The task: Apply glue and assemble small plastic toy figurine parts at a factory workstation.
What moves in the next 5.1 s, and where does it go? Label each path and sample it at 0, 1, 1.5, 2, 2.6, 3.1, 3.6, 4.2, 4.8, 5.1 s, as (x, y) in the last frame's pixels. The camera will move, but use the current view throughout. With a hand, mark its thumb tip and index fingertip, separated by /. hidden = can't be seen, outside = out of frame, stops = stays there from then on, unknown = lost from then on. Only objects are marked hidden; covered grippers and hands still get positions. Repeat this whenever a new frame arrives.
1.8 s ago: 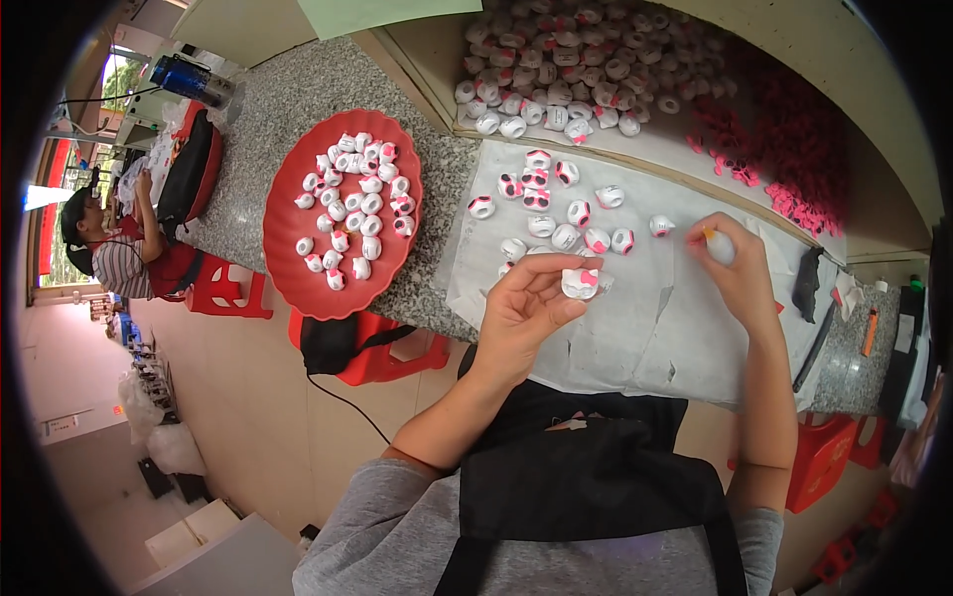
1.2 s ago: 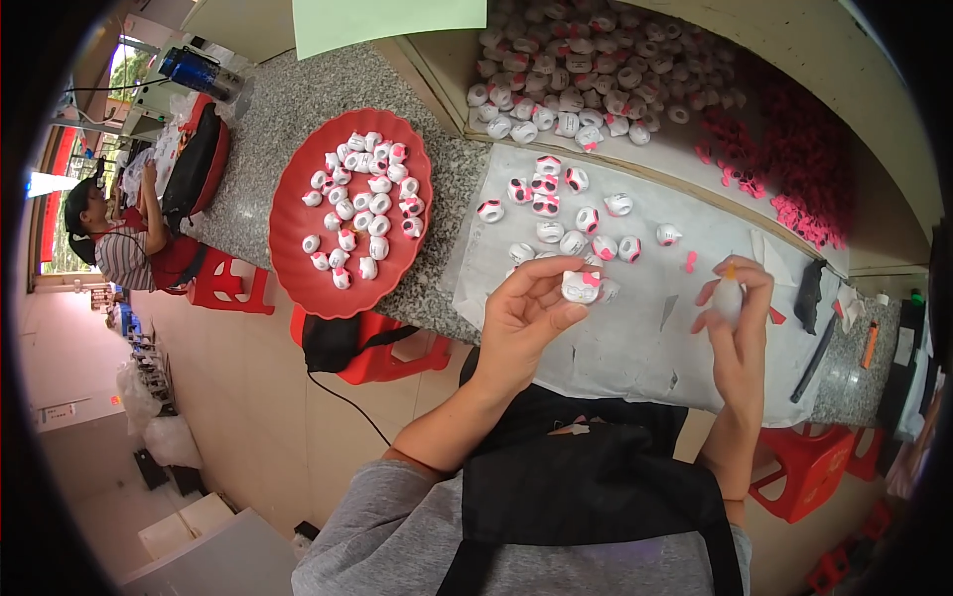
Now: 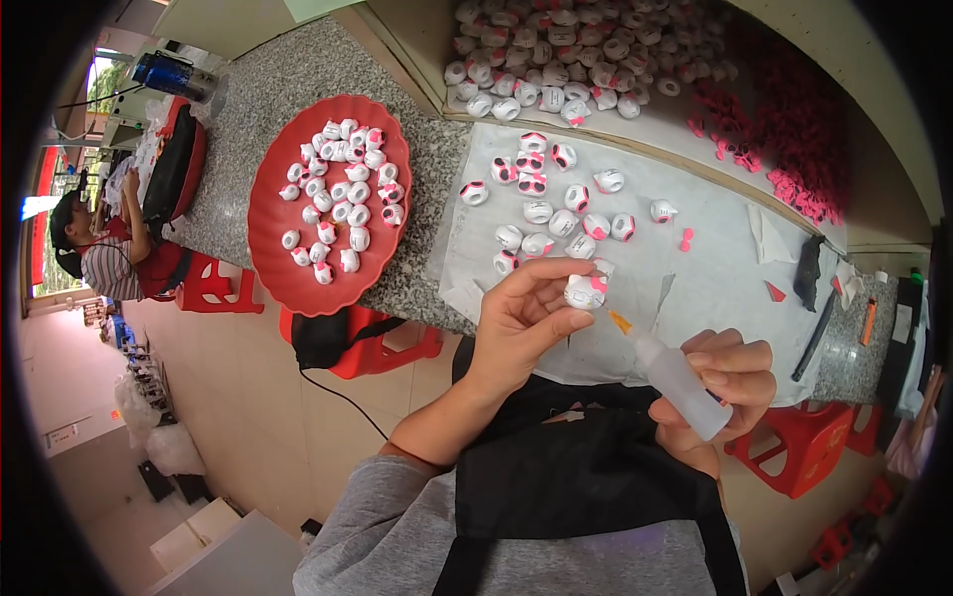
glue bottle with orange nozzle: (679, 383) (744, 277) (708, 291) (657, 286) (687, 308) (677, 317) (666, 320) (668, 317) (668, 317) (670, 328)
white toy cat head with pink bow: (585, 292) (542, 266) (557, 266) (563, 281) (607, 293) (604, 300) (608, 312) (609, 308) (613, 300) (614, 320)
tiny pink toy sunglasses: (686, 238) (686, 238) (667, 273) (600, 273) (614, 312) (604, 312) hidden hidden hidden hidden
left hand: (589, 320)/(583, 268) (551, 294)/(536, 242) (562, 292)/(550, 243) (572, 310)/(563, 258) (596, 311)/(606, 277) (598, 322)/(606, 282) (595, 331)/(608, 295) (596, 326)/(609, 292) (600, 320)/(609, 282) (600, 336)/(614, 303)
right hand: (637, 420)/(709, 383) (727, 283)/(745, 266) (678, 278)/(675, 265) (610, 282)/(620, 274) (635, 315)/(642, 308) (625, 318)/(640, 305) (607, 332)/(613, 289) (610, 326)/(617, 290) (617, 318)/(620, 284) (620, 333)/(621, 298)

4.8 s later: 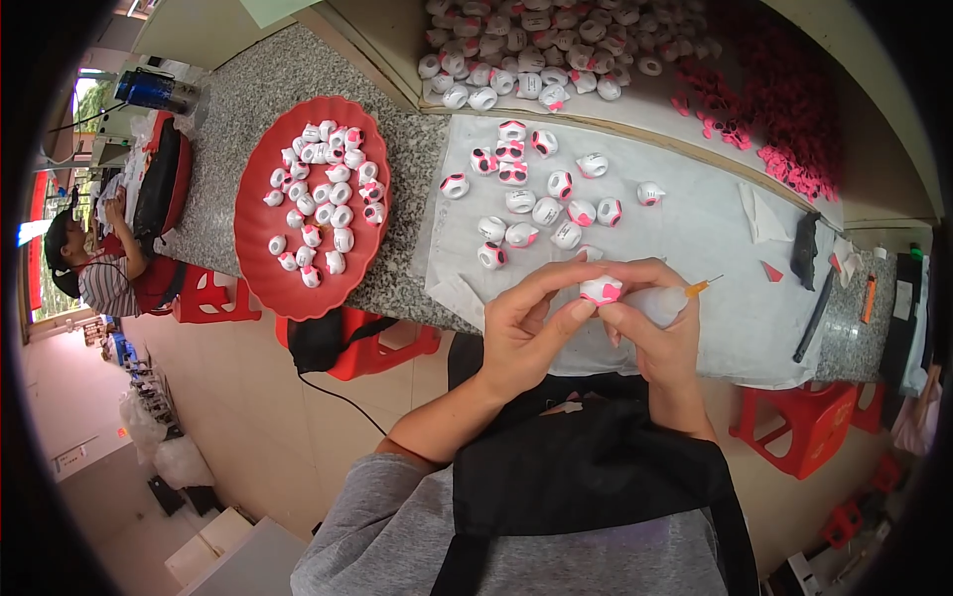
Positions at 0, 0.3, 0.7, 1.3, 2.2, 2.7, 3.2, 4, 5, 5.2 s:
glue bottle with orange nozzle: (660, 304) (662, 315) (642, 318) (697, 307) (700, 287) (673, 359) (667, 370) (671, 370) (659, 374) (660, 376)
white toy cat head with pink bow: (600, 289) (605, 309) (590, 313) (551, 267) (490, 201) stops
white toy cat head with pink bow: (554, 97) (554, 97) (554, 97) (554, 97) (553, 243) (560, 277) (569, 282) (570, 282) stops
left hand: (588, 310)/(595, 270) (589, 326)/(602, 292) (580, 333)/(587, 301) (518, 156)/(515, 142) (546, 262)/(556, 221) (562, 303)/(557, 249) (570, 309)/(567, 255) (571, 308)/(568, 251) (581, 319)/(586, 270) (575, 315)/(581, 267)
right hand: (606, 307)/(607, 271) (610, 322)/(609, 286) (595, 330)/(595, 294) (657, 308)/(657, 271) (690, 309)/(704, 257) (626, 395)/(706, 345) (614, 403)/(688, 361) (622, 398)/(691, 360) (612, 398)/(682, 364) (613, 398)/(679, 368)

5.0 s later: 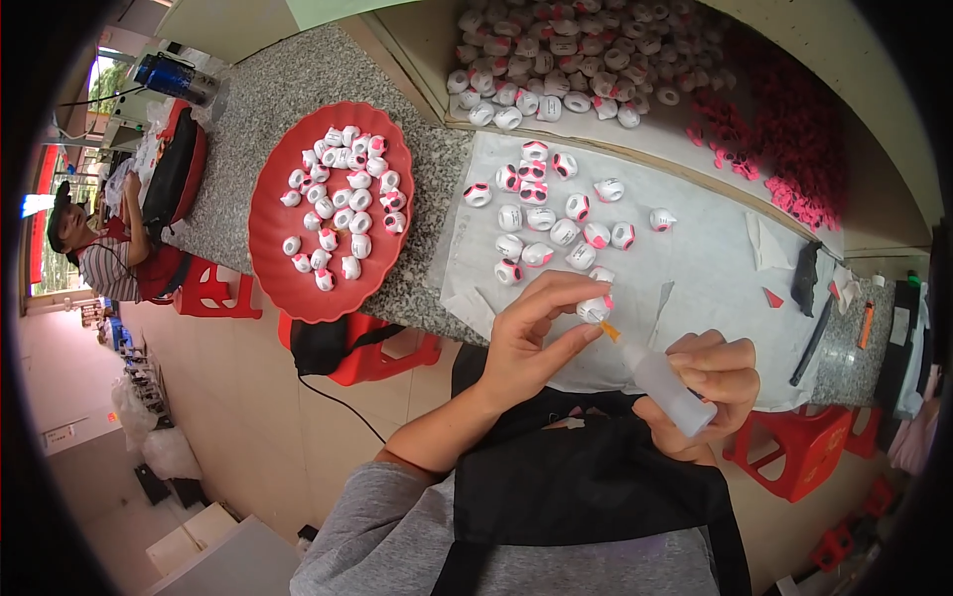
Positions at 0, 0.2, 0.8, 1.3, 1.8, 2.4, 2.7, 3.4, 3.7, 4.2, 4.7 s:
glue bottle with orange nozzle: (669, 389) (669, 391) (739, 220) (700, 153) (700, 186) (746, 261) (665, 312) (664, 319) (632, 326) (664, 306) (666, 326)
white toy cat head with pink bow: (594, 307) (590, 305) (549, 273) (542, 264) (547, 267) (558, 278) (579, 289) (597, 301) (584, 316) (613, 306) (617, 323)
tiny pink toy sunglasses: hidden hidden hidden hidden (689, 151) (689, 235) (595, 319) (596, 312) hidden hidden hidden
left hand: (593, 336)/(601, 290) (588, 332)/(596, 286) (550, 300)/(544, 249) (548, 289)/(536, 232) (555, 295)/(543, 247) (565, 305)/(554, 257) (576, 314)/(573, 273) (596, 329)/(594, 292) (576, 334)/(582, 301) (600, 332)/(608, 305) (597, 341)/(614, 312)
right hand: (623, 411)/(690, 380) (624, 411)/(687, 383) (725, 226)/(743, 203) (708, 159)/(698, 131) (712, 189)/(702, 163) (702, 243)/(706, 235) (612, 321)/(618, 311) (611, 322)/(627, 310) (588, 343)/(592, 294) (618, 316)/(629, 287) (617, 331)/(630, 300)

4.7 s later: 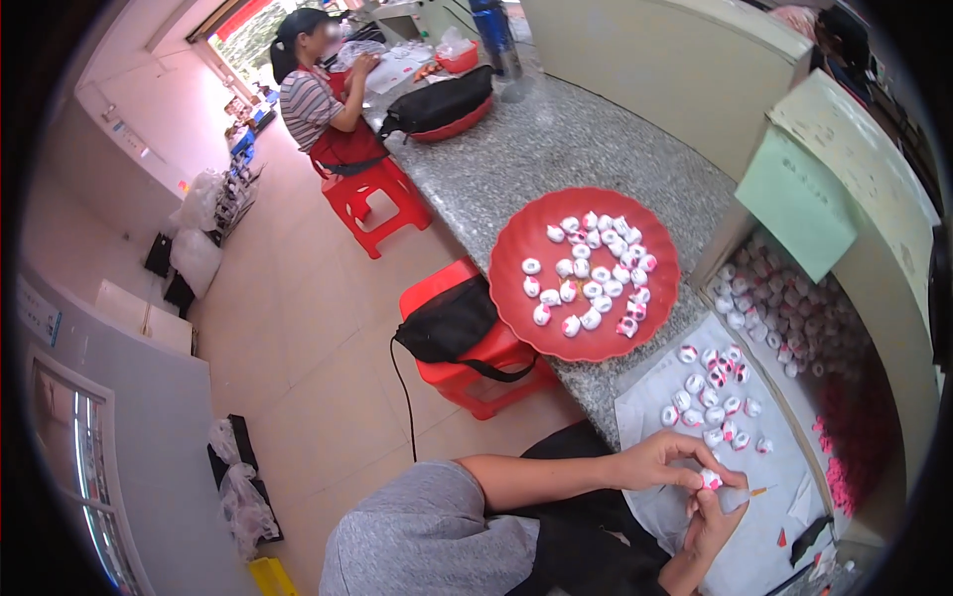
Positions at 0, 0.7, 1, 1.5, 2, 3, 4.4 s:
right hand: (704, 484)/(720, 470) (694, 489)/(709, 466) (696, 487)/(708, 464) (695, 487)/(708, 463) (691, 495)/(706, 475) (689, 486)/(704, 461) (733, 516)/(752, 487)

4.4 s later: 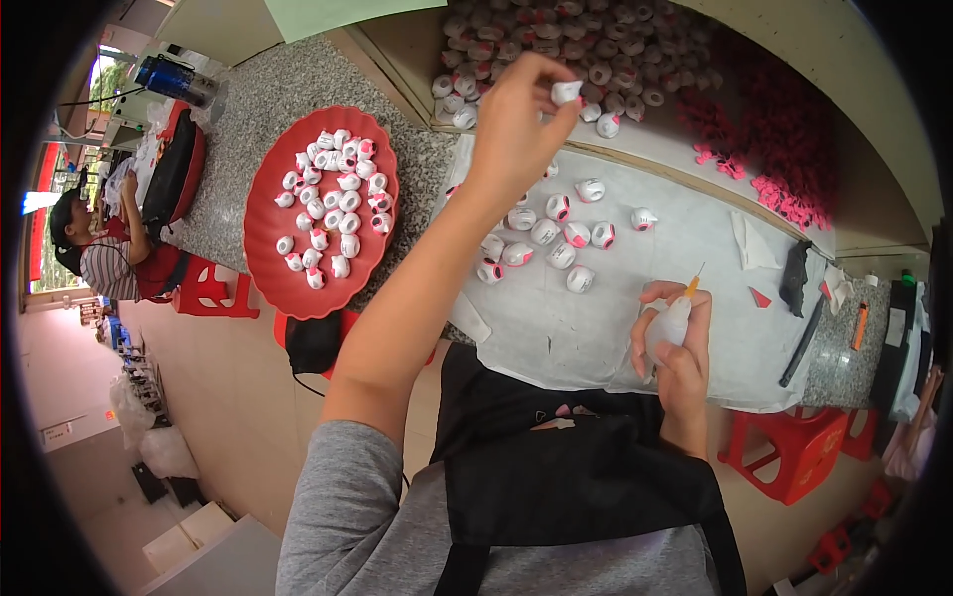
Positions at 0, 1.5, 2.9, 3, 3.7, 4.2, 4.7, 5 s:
glue bottle with orange nozzle: (670, 326) (736, 267) (634, 379) (638, 380) (635, 380) (629, 382) (623, 378) (629, 369)
white toy cat head with pink bow: (566, 92) (489, 188) (546, 294) (547, 296) (548, 298) (552, 303) (547, 299) (546, 297)
left hand: (570, 110)/(559, 82) (495, 204)/(486, 169) (548, 319)/(541, 272) (546, 321)/(539, 274) (545, 322)/(540, 273) (549, 329)/(549, 280) (549, 324)/(546, 283) (541, 323)/(539, 284)
right hand: (663, 340)/(669, 290) (755, 276)/(744, 248) (589, 406)/(655, 367) (593, 408)/(659, 369) (592, 408)/(657, 373) (588, 408)/(651, 373) (585, 398)/(640, 370) (592, 385)/(649, 359)

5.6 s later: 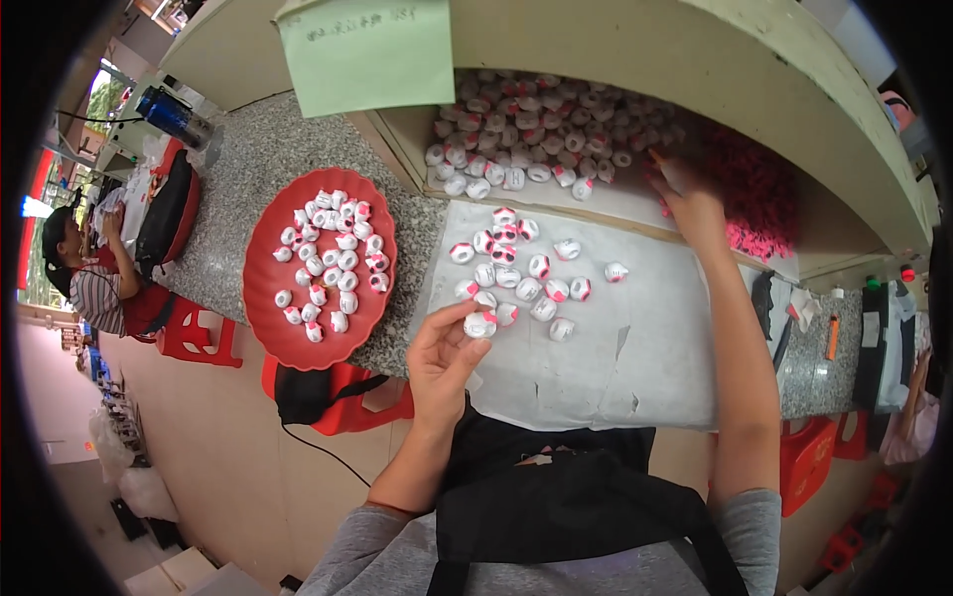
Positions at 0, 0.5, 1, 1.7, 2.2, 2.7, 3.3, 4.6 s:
glue bottle with orange nozzle: (675, 176) (693, 257) (642, 354) (608, 361) (610, 362) (591, 372) (602, 360) (589, 361)
white toy cat head with pink bow: (479, 323) (523, 332) (538, 334) (542, 349) (550, 359) (546, 363) (559, 363) (546, 356)
tiny pink toy sunglasses: hidden (665, 221) (598, 350) (549, 369) (551, 366) (551, 374) hidden hidden
left hand: (490, 347)/(473, 307) (524, 354)/(518, 315) (539, 354)/(533, 313) (538, 370)/(539, 340) (544, 377)/(546, 346) (537, 381)/(542, 349) (543, 375)/(550, 353) (536, 371)/(540, 342)
right hand: (663, 184)/(667, 161) (657, 265)/(656, 244) (599, 354)/(609, 345) (566, 374)/(572, 363) (568, 369)/(575, 359) (547, 387)/(553, 338) (556, 376)/(562, 349) (553, 369)/(551, 337)

